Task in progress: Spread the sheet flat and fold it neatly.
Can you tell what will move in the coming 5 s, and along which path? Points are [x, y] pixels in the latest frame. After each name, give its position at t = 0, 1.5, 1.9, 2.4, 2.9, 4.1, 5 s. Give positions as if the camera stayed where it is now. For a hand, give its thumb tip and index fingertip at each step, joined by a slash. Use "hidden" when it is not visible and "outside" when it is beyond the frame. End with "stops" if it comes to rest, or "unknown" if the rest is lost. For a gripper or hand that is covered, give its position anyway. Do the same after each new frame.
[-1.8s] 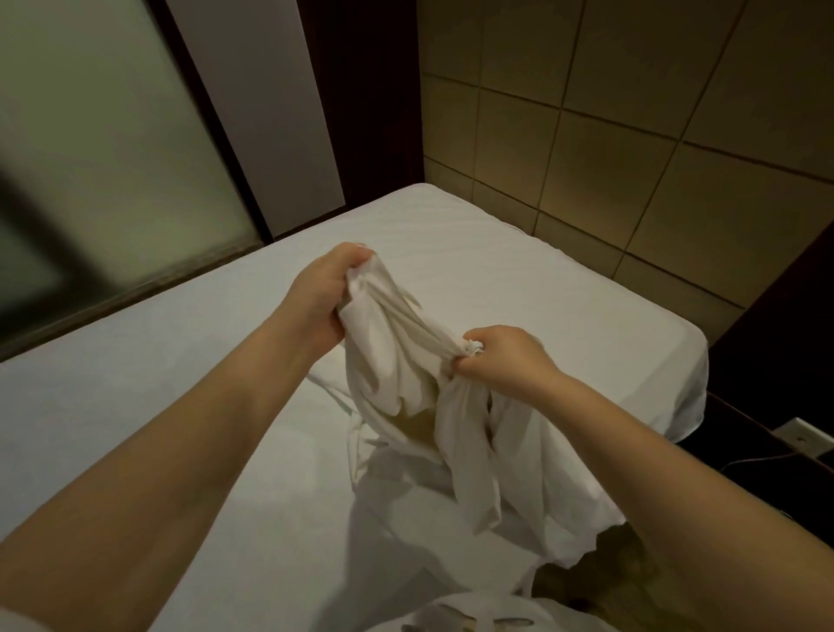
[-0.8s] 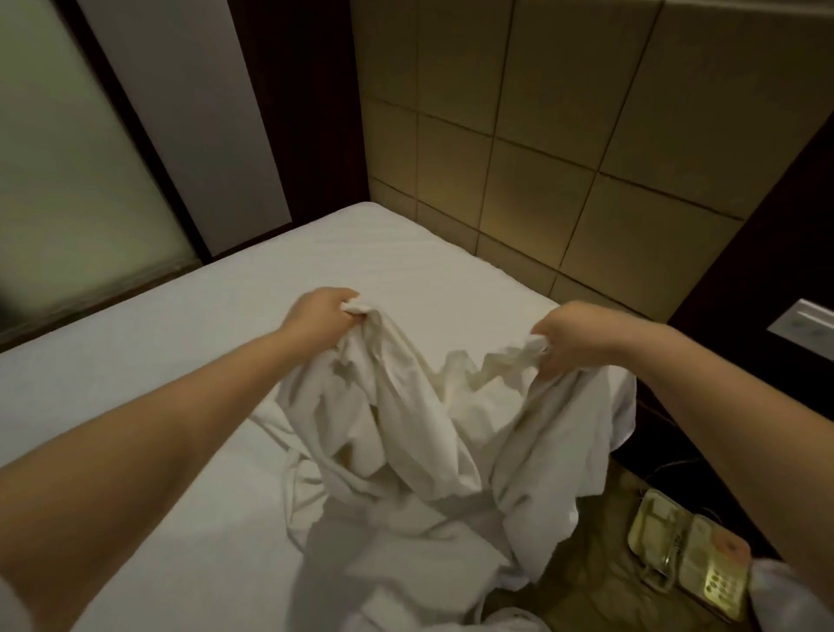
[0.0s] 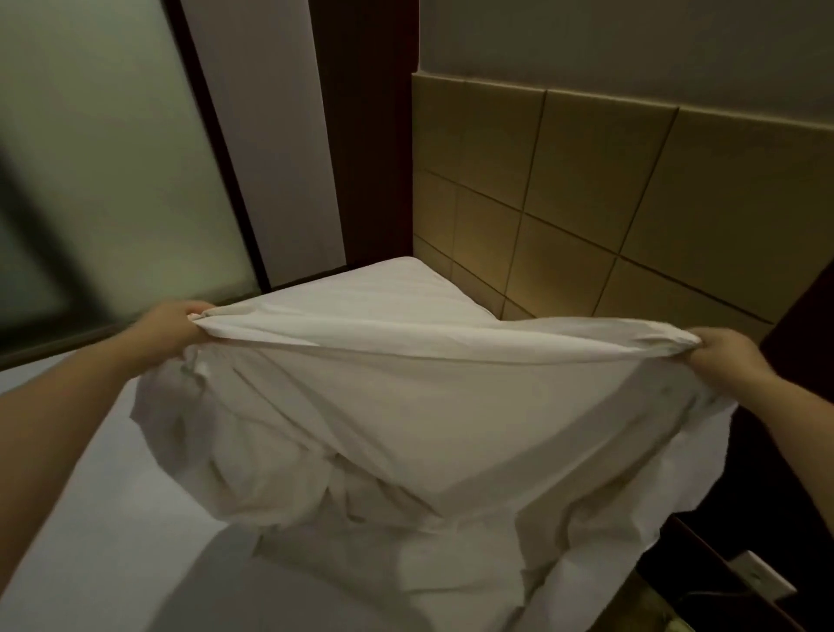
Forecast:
white sheet: [437, 456] [423, 535] [473, 580] [431, 626] [362, 380] [384, 397] outside
left hand: [225, 333]/[231, 325] [255, 409]/[260, 423] [203, 460]/[206, 450] outside [164, 270]/[167, 274] [229, 339]/[221, 349] outside
right hand: [665, 358]/[660, 356] [565, 381]/[560, 385] [580, 377]/[578, 379] [558, 564]/[575, 563] [482, 201]/[495, 214] [466, 210]/[470, 236] outside

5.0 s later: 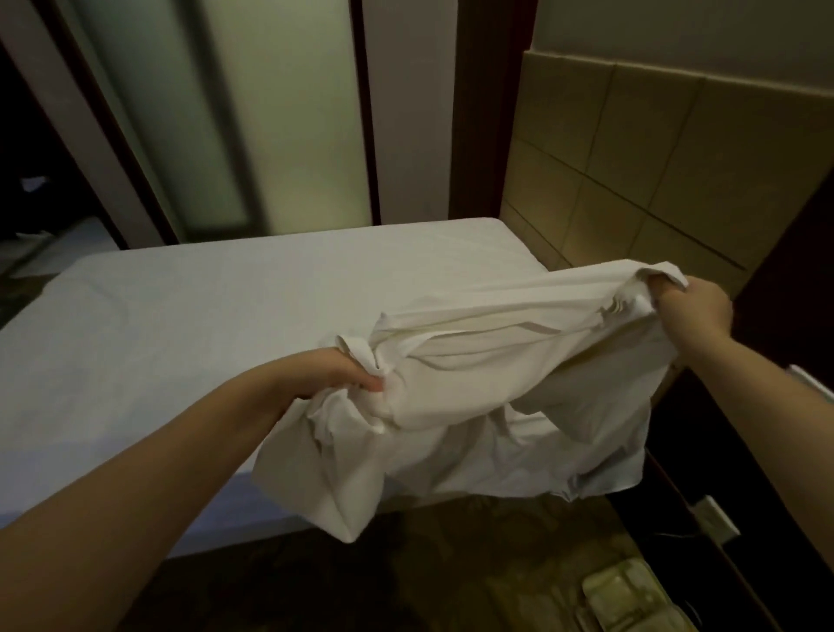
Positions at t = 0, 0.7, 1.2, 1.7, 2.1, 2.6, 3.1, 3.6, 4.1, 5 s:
white sheet: [476, 384] [516, 434] [354, 286] [313, 289] [324, 320] [376, 294] [451, 276] [486, 268] [459, 293] [458, 319]
left hand: [384, 383]/[392, 375] [343, 309]/[326, 299] [247, 188]/[224, 201] [255, 237]/[234, 229] [280, 284]/[278, 276] [399, 283]/[398, 259] [475, 241]/[477, 245] [496, 204]/[488, 194] [494, 295]/[492, 286] [515, 346]/[519, 351]
right hand: [659, 272]/[651, 306] [692, 216]/[689, 241] [469, 118]/[486, 133] [372, 206]/[385, 202] [372, 266]/[388, 265] [421, 248]/[431, 254] [478, 240]/[481, 244] [524, 195]/[522, 196] [521, 293]/[535, 288] [519, 371]/[538, 367]

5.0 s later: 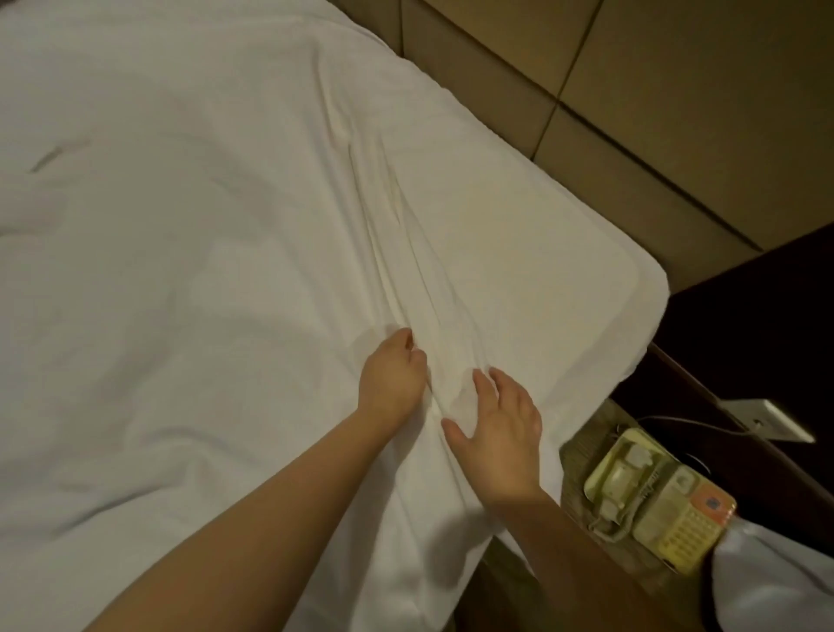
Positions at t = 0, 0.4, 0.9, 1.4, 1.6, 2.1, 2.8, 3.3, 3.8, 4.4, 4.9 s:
white sheet: [241, 358] [235, 367] [267, 360] [312, 356] [297, 324] [283, 330] [311, 321] [359, 470] [381, 418] [259, 363] [259, 363]
left hand: [411, 344]/[423, 348] [495, 412]/[486, 426] [580, 414]/[565, 387] [600, 437]/[592, 401] [573, 474]/[571, 432] [606, 430]/[604, 388] [591, 446]/[600, 438] [673, 486]/[629, 449] [710, 384]/[683, 366] [600, 496]/[582, 422] outside
right hand: [447, 409]/[477, 363] [491, 491]/[502, 451] [609, 434]/[613, 405] [685, 394]/[671, 393] [646, 465]/[637, 440] [598, 418]/[588, 396] [681, 538]/[672, 540] [772, 545]/[779, 565] outside [683, 459]/[669, 401] outside

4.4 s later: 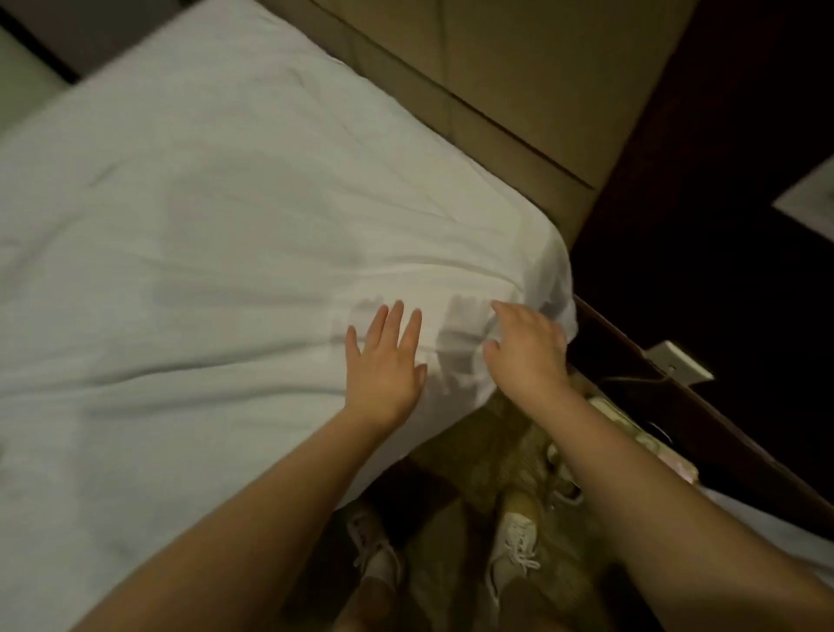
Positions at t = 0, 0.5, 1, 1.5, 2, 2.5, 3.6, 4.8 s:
white sheet: [254, 313] [254, 313] [254, 313] [237, 396] [236, 367] [242, 366] [261, 396] [132, 365]
left hand: [425, 356]/[414, 303] outside outside outside outside outside outside outside
right hand: [492, 333]/[494, 296] outside outside outside outside outside outside outside

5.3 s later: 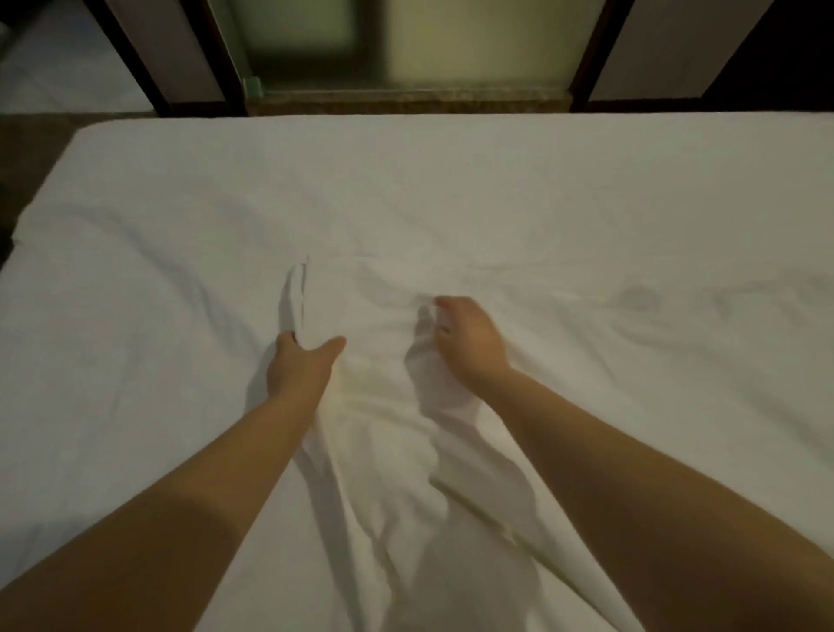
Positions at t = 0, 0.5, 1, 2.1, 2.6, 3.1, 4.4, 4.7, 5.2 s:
white sheet: [560, 391] [495, 411] [500, 431] outside outside outside hidden hidden hidden
left hand: [342, 337]/[301, 339] [294, 300]/[291, 295] [304, 357]/[291, 344] outside outside outside unknown
right hand: [439, 326]/[440, 297] [477, 260]/[479, 262] [400, 390]/[421, 347] outside outside outside unknown

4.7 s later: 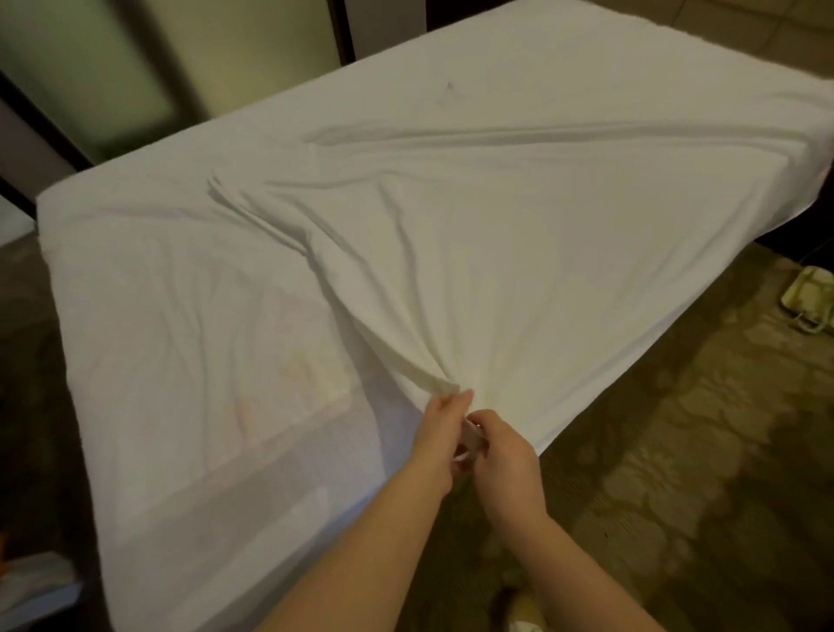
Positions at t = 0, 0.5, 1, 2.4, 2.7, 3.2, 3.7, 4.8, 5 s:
white sheet: [521, 241] [636, 158] [637, 183] [717, 197] [736, 169] [664, 163] [689, 99] [696, 71] [767, 39]
left hand: [471, 397]/[473, 403] [515, 373]/[541, 376] [478, 418]/[492, 423] [552, 430]/[569, 445] [539, 378]/[583, 440] [508, 350]/[530, 351] [466, 176]/[454, 207] [597, 5]/outside outside
right hand: [475, 434]/[459, 417] [526, 379]/[511, 370] [515, 410]/[498, 410] [615, 434]/[591, 428] [590, 371]/[560, 358] [535, 401]/[481, 326] [614, 176]/[590, 186] outside outside

